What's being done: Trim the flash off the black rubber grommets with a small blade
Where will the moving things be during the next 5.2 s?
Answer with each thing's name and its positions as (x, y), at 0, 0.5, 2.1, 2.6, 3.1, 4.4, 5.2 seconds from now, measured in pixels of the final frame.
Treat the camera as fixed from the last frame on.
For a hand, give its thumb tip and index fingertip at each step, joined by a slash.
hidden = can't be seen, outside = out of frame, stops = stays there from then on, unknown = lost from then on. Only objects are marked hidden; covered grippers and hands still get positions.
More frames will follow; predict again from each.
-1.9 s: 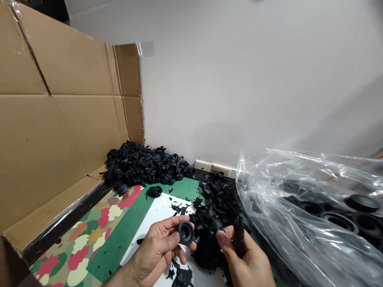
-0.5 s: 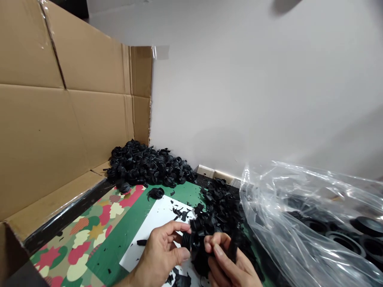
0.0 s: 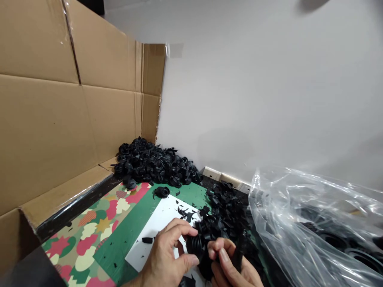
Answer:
black-handled two-pronged trimming tool: hidden (229, 256) hidden hidden (254, 283) (257, 272) (275, 264)
ribbed black rubber grommet: (194, 245) (197, 250) (194, 250) (191, 250) (192, 252) (194, 253) (194, 256)
left hand: (189, 259)/(199, 237) (204, 266)/(204, 243) (198, 252)/(203, 250) (196, 253)/(202, 252) (197, 254)/(200, 257) (203, 259)/(205, 260) (202, 263)/(203, 261)

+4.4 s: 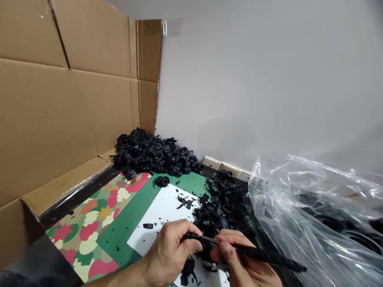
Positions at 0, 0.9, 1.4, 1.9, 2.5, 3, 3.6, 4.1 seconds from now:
black-handled two-pronged trimming tool: (254, 253) (271, 245) (245, 244) (243, 244) (242, 243) (238, 247) (250, 245) (237, 245)
ribbed black rubber grommet: (192, 238) (193, 240) (191, 240) (190, 241) (190, 243) (188, 243) (192, 247) (190, 247)
left hand: (201, 242)/(203, 244) (200, 246)/(201, 244) (197, 246)/(200, 245) (196, 248)/(201, 249) (196, 249)/(200, 247) (198, 252)/(201, 251) (202, 256)/(202, 252) (203, 254)/(202, 254)
right hand: (224, 239)/(224, 241) (243, 230)/(238, 229) (227, 239)/(222, 238) unknown

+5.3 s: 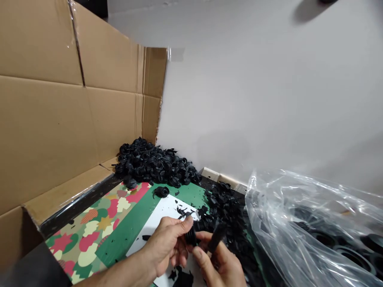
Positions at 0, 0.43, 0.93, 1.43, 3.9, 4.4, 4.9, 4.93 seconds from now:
black-handled two-pronged trimming tool: hidden (218, 231) (216, 233) (217, 231) hidden hidden (234, 266) (234, 267)
ribbed black rubber grommet: (190, 235) (195, 229) (195, 231) (192, 231) (190, 233) (189, 235) (189, 236) (191, 237)
left hand: (194, 211)/(190, 236) (203, 246)/(204, 224) (199, 239)/(198, 225) (194, 234)/(198, 230) (193, 234)/(197, 236) (193, 234)/(197, 238) (193, 237)/(197, 243) (194, 238)/(197, 244)

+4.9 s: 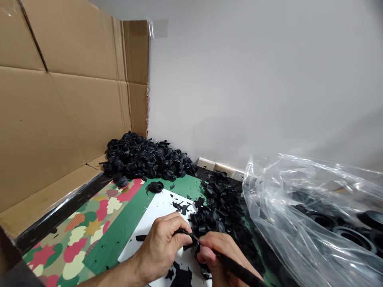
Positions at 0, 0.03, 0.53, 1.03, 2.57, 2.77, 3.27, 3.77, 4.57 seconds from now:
black-handled two-pronged trimming tool: (233, 268) (234, 268) (247, 241) (239, 246) (237, 254) (261, 250) (237, 247) (234, 258) (252, 244)
left hand: (189, 237)/(193, 243) (189, 237)/(193, 243) (189, 232)/(191, 235) (187, 234)/(191, 236) (186, 240)/(191, 241) (188, 242)/(193, 244) (187, 241)/(191, 241) (189, 242)/(192, 242) (187, 245)/(191, 238)

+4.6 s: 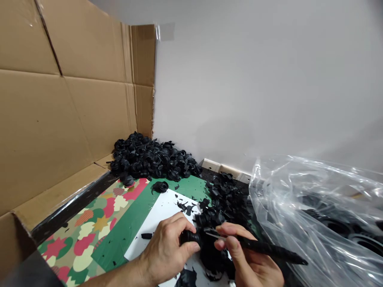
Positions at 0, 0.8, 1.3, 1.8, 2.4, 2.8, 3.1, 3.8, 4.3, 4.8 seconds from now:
black-handled two-pronged trimming tool: (259, 246) (250, 226) (350, 254) outside (317, 250) (260, 255) (253, 254) (276, 241) (269, 257) (253, 265)
ribbed black rubber grommet: (190, 238) (189, 230) hidden hidden hidden hidden hidden hidden hidden hidden
ribbed black rubber grommet: hidden hidden hidden hidden (199, 224) (197, 224) (195, 231) (200, 241) (196, 232) (195, 233)
left hand: (191, 244)/(196, 237) (192, 237)/(194, 229) (188, 212)/(185, 199) (232, 256)/(238, 268) (204, 208)/(194, 217) (203, 228)/(196, 217) (195, 236)/(196, 223) (203, 252)/(199, 229) (200, 236)/(193, 221) (198, 240)/(193, 223)
right hand: (229, 234)/(225, 230) (232, 225)/(223, 230) unknown

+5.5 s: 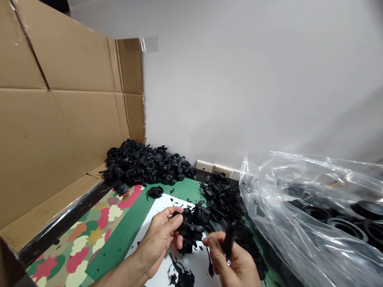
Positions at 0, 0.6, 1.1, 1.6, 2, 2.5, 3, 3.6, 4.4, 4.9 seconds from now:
black-handled two-pronged trimming tool: (229, 242) (210, 234) (213, 233) (226, 231) (236, 230) (223, 230) (223, 230) (229, 221) (229, 243) (223, 241)
ribbed black rubber grommet: (184, 224) (190, 226) (192, 234) (174, 209) (181, 217) (195, 238) (200, 243) (193, 228) (184, 230) (193, 231)
left hand: (185, 213)/(183, 213) (190, 221)/(195, 218) (199, 235)/(200, 224) (177, 201)/(177, 209) (178, 203)/(183, 207) (201, 238)/(195, 234) (203, 249)/(195, 265) (193, 228)/(193, 233) (184, 223)/(184, 229) (196, 231)/(196, 231)
right hand: (210, 235)/(204, 246) (192, 230)/(188, 231) (196, 232)/(197, 242) unknown

